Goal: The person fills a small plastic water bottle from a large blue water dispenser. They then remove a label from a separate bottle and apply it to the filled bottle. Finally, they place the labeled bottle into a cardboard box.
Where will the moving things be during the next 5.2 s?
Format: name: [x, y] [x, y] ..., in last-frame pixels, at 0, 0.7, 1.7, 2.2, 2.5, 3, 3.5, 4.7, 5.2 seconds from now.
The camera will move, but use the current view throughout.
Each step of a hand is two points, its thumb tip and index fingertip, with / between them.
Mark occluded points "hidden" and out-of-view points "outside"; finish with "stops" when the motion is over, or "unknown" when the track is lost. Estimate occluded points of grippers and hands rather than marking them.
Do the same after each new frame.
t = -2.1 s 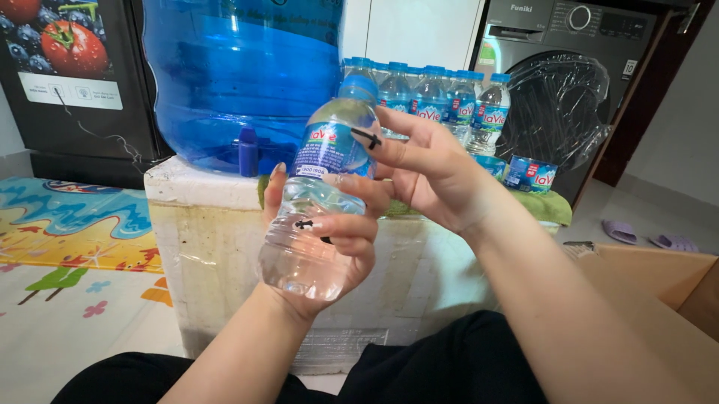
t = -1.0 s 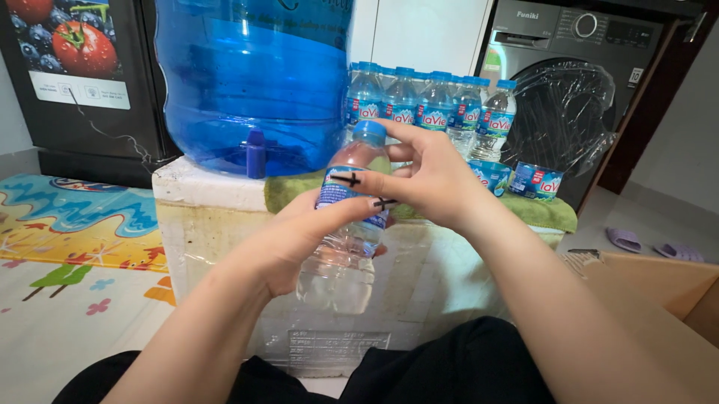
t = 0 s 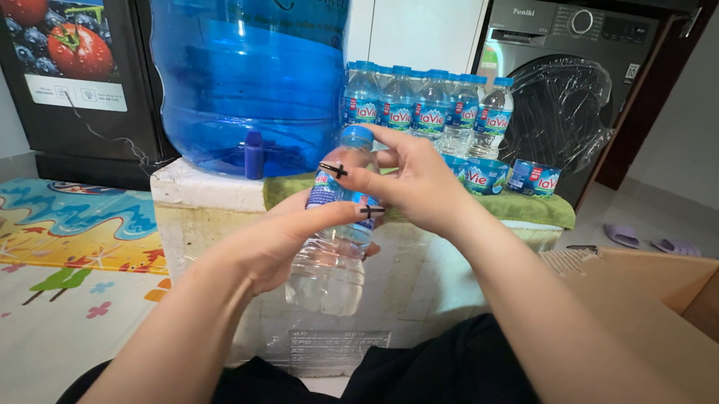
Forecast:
labeled LaVie water bottle: [336, 221] [326, 171] [438, 136] [457, 142] [460, 145] [420, 125] stops
open cardboard box: [657, 309] [657, 309] [657, 309] [657, 309] [657, 309] [657, 309] [661, 296] outside outside
left hand: [364, 209]/[376, 195] [303, 149]/[354, 178] [464, 143]/[430, 116] [445, 135]/[445, 133] [454, 135]/[455, 134] [530, 126]/[531, 130] [563, 208]/[555, 206] outside/[693, 180] outside/[683, 269]
right hand: [343, 176]/[364, 122] [355, 115]/[344, 67] [465, 75]/[478, 87] [475, 86]/[487, 88] [478, 92]/[495, 91] [592, 127]/[578, 148] [602, 250]/[584, 261] [678, 316]/[665, 314] outside

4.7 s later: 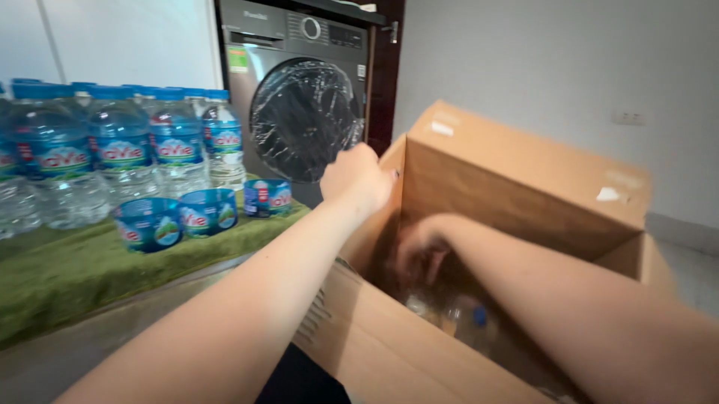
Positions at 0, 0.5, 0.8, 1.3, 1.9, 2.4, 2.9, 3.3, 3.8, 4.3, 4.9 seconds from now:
clear unlabeled plastic bottle: hidden [450, 204] [375, 180] [352, 191] [300, 165] [255, 124] outside outside outside outside outside
blue bottle cap: hidden [464, 213] [337, 128] [293, 156] [215, 150] outside outside outside stops
open cardboard box: [483, 269] [457, 326] [450, 327] outside stops
left hand: [391, 169]/[369, 169] [407, 241]/[392, 238] [379, 234]/[387, 216] [297, 158]/[296, 143] [201, 118]/[212, 167] outside outside outside outside outside outside
right hand: [400, 276]/[397, 274] [426, 184]/[392, 209] [395, 190]/[385, 224] [384, 184]/[379, 221] [322, 195]/[333, 141] [288, 168]/[291, 133] outside outside outside outside outside

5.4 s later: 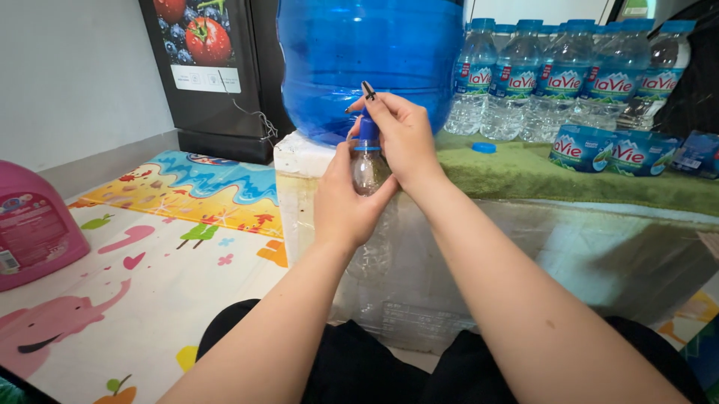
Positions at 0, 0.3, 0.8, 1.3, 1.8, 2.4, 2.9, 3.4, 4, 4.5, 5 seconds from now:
right hand: [364, 94]/[349, 103] [365, 94]/[354, 87] [369, 96]/[350, 102] [370, 96]/[350, 104] [369, 96]/[349, 105] [367, 95]/[349, 105] [367, 96]/[349, 105] [368, 96]/[349, 104] [368, 96]/[349, 102] [368, 95]/[349, 96] [369, 96]/[349, 102]

